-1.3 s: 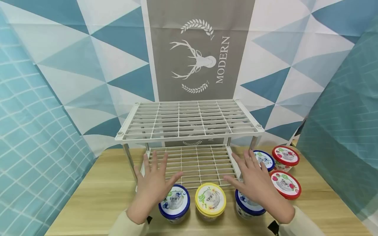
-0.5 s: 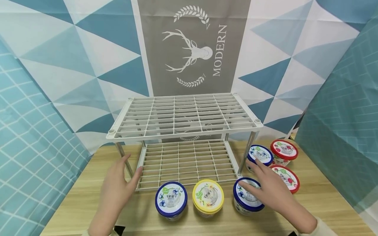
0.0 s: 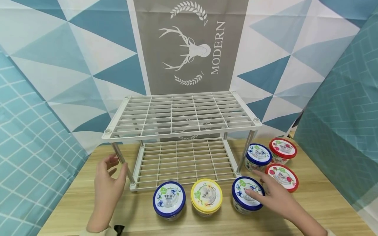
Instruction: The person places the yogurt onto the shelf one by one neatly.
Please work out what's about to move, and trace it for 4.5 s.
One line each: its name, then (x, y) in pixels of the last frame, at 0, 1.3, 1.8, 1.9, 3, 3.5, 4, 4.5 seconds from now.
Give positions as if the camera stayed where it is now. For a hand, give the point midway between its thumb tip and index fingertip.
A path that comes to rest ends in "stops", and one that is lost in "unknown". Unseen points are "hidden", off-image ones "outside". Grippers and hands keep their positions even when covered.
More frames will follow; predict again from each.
blue-lidded yogurt tub: (246, 196) (247, 196) (248, 196) (247, 196) (248, 190) (248, 186) (249, 182) (248, 176)
right hand: (246, 181) (250, 200) (248, 198) (247, 198) (249, 191) (248, 187) (248, 183) (248, 176)

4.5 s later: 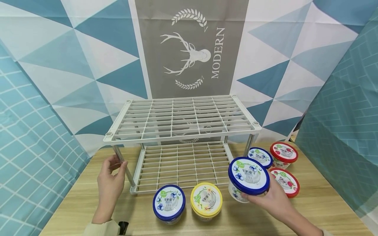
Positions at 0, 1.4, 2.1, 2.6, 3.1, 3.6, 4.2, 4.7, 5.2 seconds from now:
blue-lidded yogurt tub: (248, 180) (246, 168) (242, 162) (238, 159) (233, 152) (228, 148) (218, 139) (206, 131) (193, 123)
right hand: (248, 180) (245, 166) (241, 160) (238, 156) (232, 150) (226, 145) (217, 135) (203, 128) (189, 119)

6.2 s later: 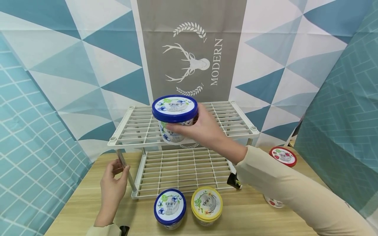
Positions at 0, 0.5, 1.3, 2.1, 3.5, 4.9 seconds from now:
blue-lidded yogurt tub: (175, 118) (170, 117) (162, 118) (154, 117) (146, 118) (145, 119)
right hand: (172, 114) (168, 113) (159, 114) (152, 112) (143, 114) (142, 115)

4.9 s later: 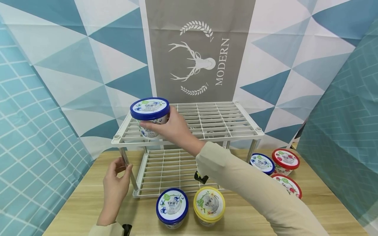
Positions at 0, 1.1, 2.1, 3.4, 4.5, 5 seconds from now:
right hand: (148, 113) (162, 118) (197, 122) (217, 132) (220, 152) (222, 166)

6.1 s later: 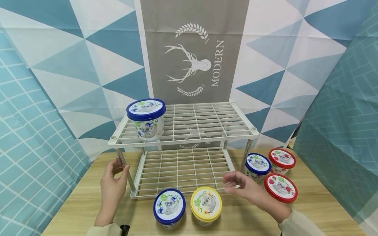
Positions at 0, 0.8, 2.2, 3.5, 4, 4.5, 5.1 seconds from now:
right hand: (223, 185) (224, 195) (221, 205) (212, 212) (210, 210) (207, 210) (204, 211)

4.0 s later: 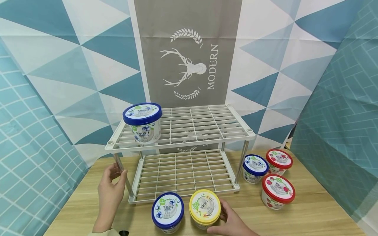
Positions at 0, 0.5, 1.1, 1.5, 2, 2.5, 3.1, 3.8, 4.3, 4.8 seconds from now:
yellow-lidded yogurt tub: (204, 209) (204, 209) (205, 209) (205, 208) (208, 203) (211, 196) (215, 191) (218, 182) (220, 175) (221, 169)
right hand: (208, 212) (206, 213) (203, 214) (203, 213) (208, 207) (211, 199) (215, 193) (218, 183) (219, 176) (219, 171)

